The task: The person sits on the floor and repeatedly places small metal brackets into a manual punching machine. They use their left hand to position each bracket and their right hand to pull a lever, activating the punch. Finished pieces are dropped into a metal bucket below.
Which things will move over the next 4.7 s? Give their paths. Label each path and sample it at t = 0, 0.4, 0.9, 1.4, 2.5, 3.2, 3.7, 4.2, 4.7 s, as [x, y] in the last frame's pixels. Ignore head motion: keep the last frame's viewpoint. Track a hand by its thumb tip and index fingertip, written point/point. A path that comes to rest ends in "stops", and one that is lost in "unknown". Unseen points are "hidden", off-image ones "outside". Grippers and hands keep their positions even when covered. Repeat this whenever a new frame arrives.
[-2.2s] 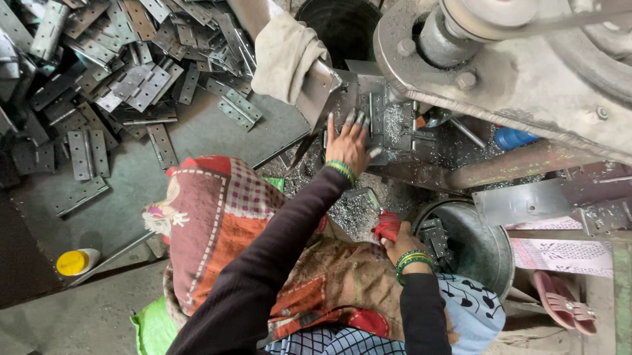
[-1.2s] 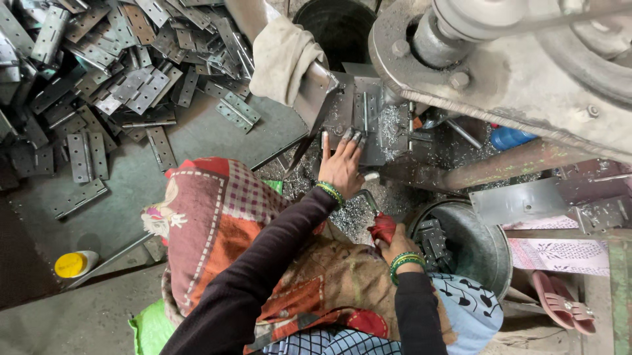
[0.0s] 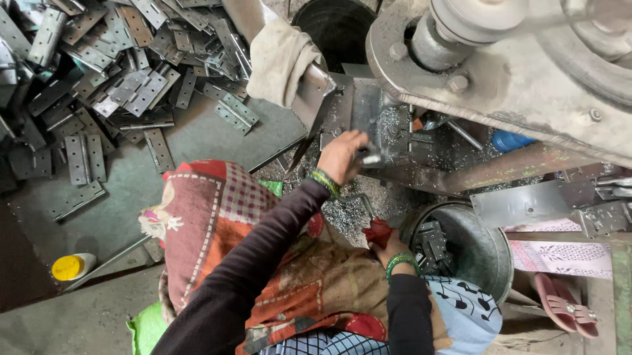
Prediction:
metal lever with red cloth-wrapped handle: [376, 230] [377, 229] [381, 228] [385, 227] [385, 223] [380, 228] [374, 231] [383, 226] [387, 222]
steel hinge with holes: [364, 154] [358, 130] [359, 111] [355, 144] [353, 140] [362, 135] [361, 132] [362, 129] [363, 135]
left hand: [361, 153]/[363, 145] [376, 163]/[369, 142] [365, 148]/[356, 121] [378, 172]/[362, 142] [370, 167]/[365, 132] [372, 160]/[362, 127] [360, 160]/[356, 135] [360, 155]/[357, 133] [354, 164]/[356, 143]
right hand: [371, 244]/[390, 231] [369, 244]/[395, 225] [375, 241]/[396, 229] [376, 238]/[401, 229] [377, 236]/[400, 227] [372, 239]/[395, 230] [368, 239]/[387, 231] [381, 243]/[399, 228] [383, 240]/[405, 225]

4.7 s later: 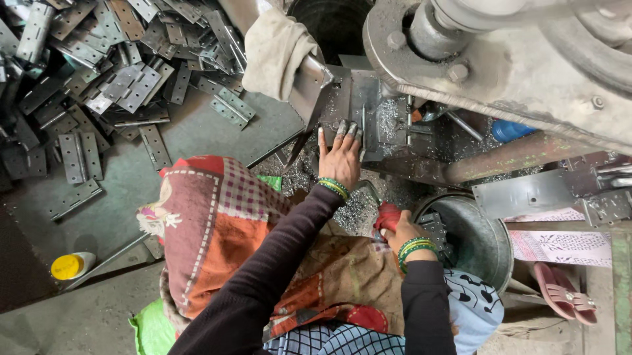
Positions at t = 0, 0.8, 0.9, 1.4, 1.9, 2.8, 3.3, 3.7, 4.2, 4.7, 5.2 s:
metal lever with red cloth-wrapped handle: [387, 215] [383, 221] [378, 223] [385, 218] [388, 219] [375, 224] [381, 223] [379, 222] [383, 221] stops
steel hinge with holes: [361, 128] [362, 115] [362, 113] [361, 115] [365, 109] [365, 98] [362, 95] hidden hidden hidden hidden
steel hinge with holes: [233, 107] [233, 107] [233, 107] [233, 107] [233, 107] [233, 107] [233, 107] [233, 107] [229, 100] [269, 114] [274, 119]
left hand: [353, 158]/[355, 136] [354, 143]/[357, 122] [354, 143]/[356, 122] [352, 151]/[355, 131] [358, 143]/[358, 124] [359, 131]/[360, 112] [364, 133]/[357, 115] [347, 149]/[348, 135] [265, 120]/[234, 89] [274, 120]/[262, 97] [267, 117]/[257, 101]
right hand: [384, 232]/[405, 218] [382, 236]/[400, 223] [377, 237]/[395, 222] [385, 236]/[403, 222] [388, 237]/[405, 222] [376, 236]/[389, 227] [380, 238]/[396, 226] [374, 238]/[393, 223] [379, 237]/[398, 223] stops

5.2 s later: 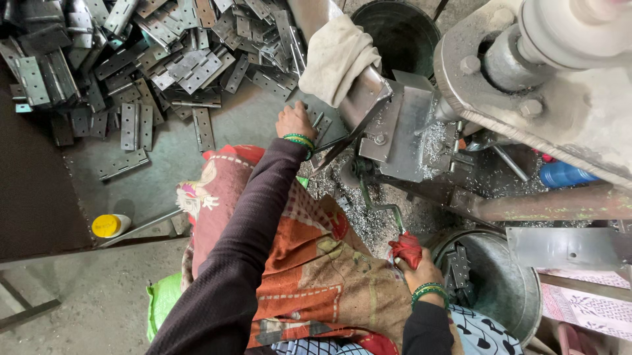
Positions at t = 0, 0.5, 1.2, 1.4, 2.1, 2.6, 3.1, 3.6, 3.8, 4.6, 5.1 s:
steel hinge with holes: [315, 122] [319, 127] [318, 126] [318, 125] [317, 128] [310, 124] [307, 124] [309, 126] [308, 126] [304, 119] [304, 129]
left hand: [308, 119]/[301, 103] [318, 128]/[313, 108] [326, 133]/[309, 106] [324, 133]/[307, 105] [326, 130]/[317, 110] [298, 116]/[286, 103] [312, 125]/[308, 103] [321, 128]/[312, 104] [315, 123]/[309, 105] [304, 118]/[300, 100] [311, 122]/[297, 109]

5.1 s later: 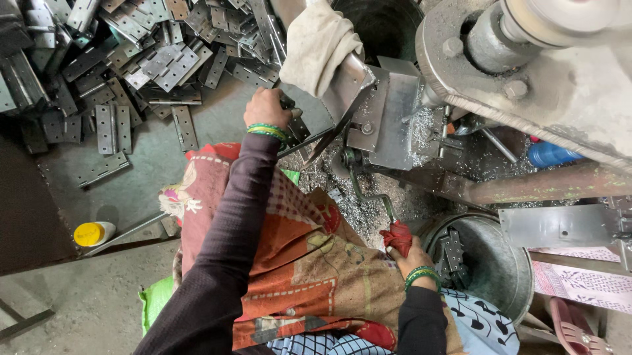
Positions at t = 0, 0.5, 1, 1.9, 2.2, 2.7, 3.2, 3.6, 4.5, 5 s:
metal lever with red cloth-wrapped handle: [397, 235] [397, 235] [395, 234] [398, 234] [404, 231] [409, 229] [399, 233] [392, 235] [397, 233] [399, 231]
steel hinge with holes: [291, 122] [284, 129] [320, 145] [389, 144] [393, 135] [395, 130] [397, 123] [398, 113] [400, 100] [397, 112]
left hand: [298, 114]/[283, 101] [290, 120]/[273, 113] [298, 147]/[298, 141] [402, 167]/[387, 143] [392, 158]/[386, 136] [386, 154]/[390, 130] [387, 144]/[391, 123] [389, 133]/[391, 114] [396, 119]/[399, 100] [396, 158]/[386, 124]
right hand: [390, 249]/[410, 238] [390, 248]/[416, 235] [389, 249]/[413, 235] [391, 246]/[414, 239] [395, 243]/[416, 235] [404, 247]/[426, 235] [397, 248]/[415, 233] [390, 249]/[406, 236] [397, 249]/[415, 239] [395, 245]/[415, 237]

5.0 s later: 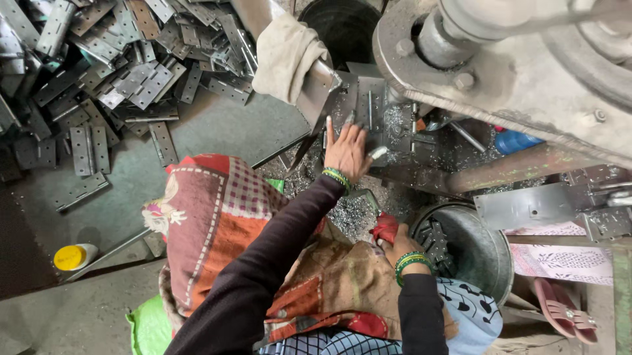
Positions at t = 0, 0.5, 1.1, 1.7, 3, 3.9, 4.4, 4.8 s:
steel hinge with holes: [369, 112] [369, 140] [367, 124] [364, 138] [367, 130] [367, 125] stops
left hand: [374, 156]/[361, 124] [367, 178]/[359, 142] [361, 134]/[358, 124] [377, 157]/[361, 128] [361, 155]/[361, 137] [362, 148]/[362, 129] stops
right hand: [382, 240]/[400, 230] [379, 242]/[400, 230] [372, 243]/[392, 233] [372, 243]/[393, 232] [375, 240]/[394, 231] [384, 232]/[409, 221] [379, 238]/[400, 229] [379, 239]/[401, 230]

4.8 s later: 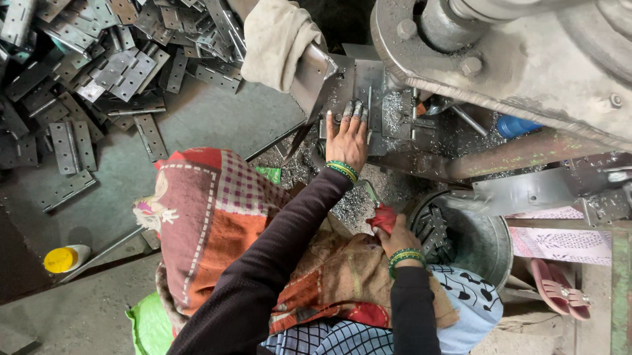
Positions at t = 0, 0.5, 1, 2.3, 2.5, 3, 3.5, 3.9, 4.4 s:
left hand: [361, 137]/[361, 119] [360, 136]/[361, 116] [361, 134]/[361, 115] [362, 134]/[362, 115] [363, 136]/[362, 116] [361, 136]/[361, 115] [360, 136]/[360, 115] [361, 134]/[361, 113] [347, 131]/[356, 104]

